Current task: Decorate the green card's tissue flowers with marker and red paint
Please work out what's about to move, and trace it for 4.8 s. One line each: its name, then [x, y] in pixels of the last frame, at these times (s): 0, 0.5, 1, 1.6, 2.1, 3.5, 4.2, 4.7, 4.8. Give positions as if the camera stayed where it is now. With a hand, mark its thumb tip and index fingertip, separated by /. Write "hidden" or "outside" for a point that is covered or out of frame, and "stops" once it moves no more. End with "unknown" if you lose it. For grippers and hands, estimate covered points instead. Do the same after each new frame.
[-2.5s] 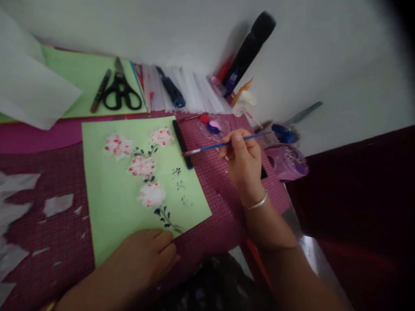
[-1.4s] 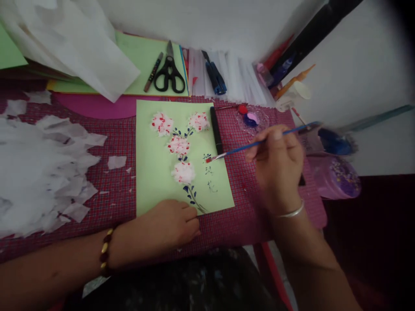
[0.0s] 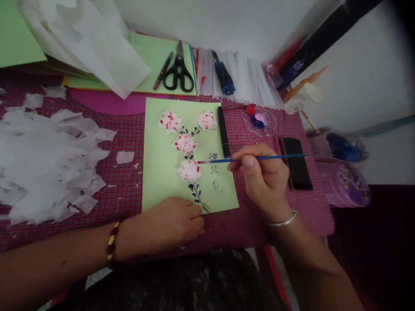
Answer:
blue paintbrush: [248, 159] [232, 166] [238, 156] [227, 151] [228, 153] [234, 156] [229, 161] [227, 171] [220, 176]
right hand: [243, 158]/[232, 163] [229, 165]/[218, 172] [243, 149]/[234, 156] [236, 138]/[230, 148] [237, 140]/[234, 150] [242, 140]/[236, 153] [232, 153]/[224, 162] [231, 170]/[221, 172] [223, 176]/[212, 179]

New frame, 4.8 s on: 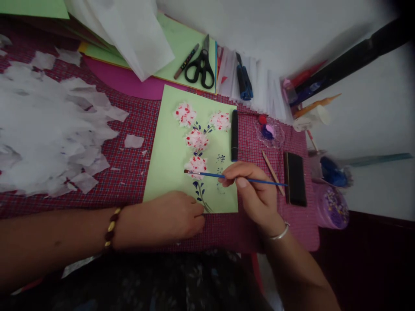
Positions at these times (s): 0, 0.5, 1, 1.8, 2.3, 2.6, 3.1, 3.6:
blue paintbrush: [234, 179] [226, 177] [251, 178] [270, 179] [239, 159] [250, 159] [283, 147] [248, 146]
left hand: [194, 225]/[191, 230] [196, 226]/[190, 229] [196, 225]/[190, 230] [202, 232]/[190, 229] [203, 229]/[189, 227] [202, 229]/[188, 228] [215, 264]/[177, 268] [158, 146]/[154, 143]
right hand: [237, 179]/[226, 180] [232, 181]/[221, 182] [250, 175]/[238, 178] [270, 174]/[253, 182] [253, 147]/[243, 157] [265, 149]/[252, 158] [301, 142]/[286, 146] [274, 141]/[272, 145]

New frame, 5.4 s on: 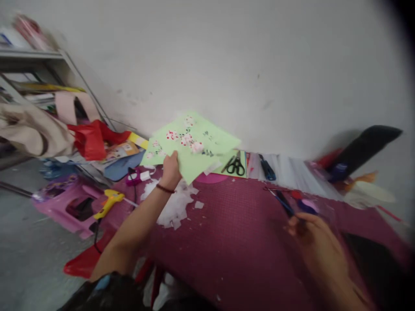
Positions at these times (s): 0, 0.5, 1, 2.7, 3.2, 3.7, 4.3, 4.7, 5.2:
blue paintbrush: [285, 208] [283, 208] [281, 209] [355, 213] [340, 214] [351, 222] hidden hidden hidden
white tissue sheet: [208, 157] [208, 157] [208, 157] [208, 157] [208, 157] [208, 157] [208, 157] [209, 157] [229, 159]

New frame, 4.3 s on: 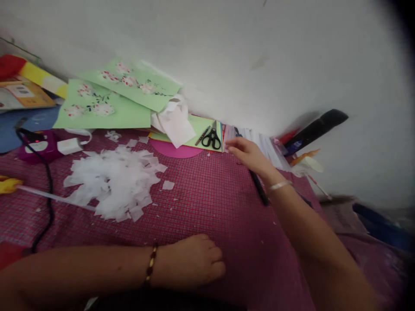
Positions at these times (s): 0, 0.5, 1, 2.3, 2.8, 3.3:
white tissue sheet: [178, 126] [180, 125] [207, 129] [255, 142] [235, 184] [246, 197]
left hand: [214, 277]/[212, 274] [213, 278]/[208, 274] [186, 161]/[188, 160] [176, 115]/[187, 109] [218, 186]/[218, 174] [247, 168]/[233, 180]
right hand: [228, 148]/[225, 145] [188, 124]/[190, 122] [214, 129]/[213, 126] [269, 135]/[265, 135] [259, 173]/[251, 169] [232, 179]/[234, 183]

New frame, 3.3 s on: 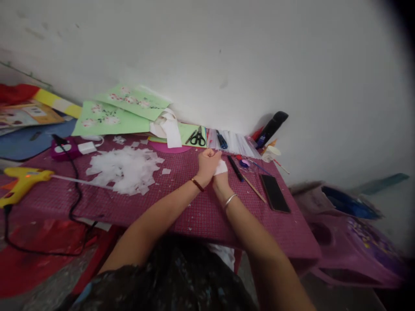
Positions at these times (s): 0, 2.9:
left hand: [219, 149]/[210, 156] [227, 170]/[228, 150]
right hand: [211, 159]/[212, 161] [200, 163]/[189, 159]

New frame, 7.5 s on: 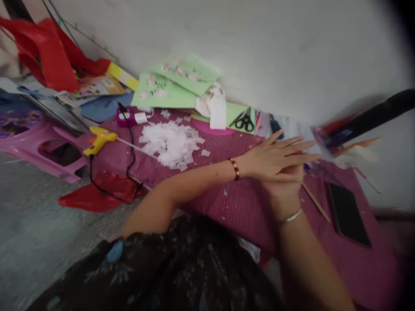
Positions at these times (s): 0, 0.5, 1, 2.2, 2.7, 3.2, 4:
white tissue sheet: hidden hidden hidden hidden [259, 155] [250, 156] [253, 154]
left hand: [298, 181]/[320, 160] [298, 175]/[318, 157] [296, 184]/[320, 164] [288, 209]/[311, 188] [261, 140]/[255, 146] [251, 156]/[253, 152] [245, 159]/[253, 151]
right hand: [243, 181]/[258, 176] [303, 149]/[294, 135] [292, 150]/[282, 136] unknown

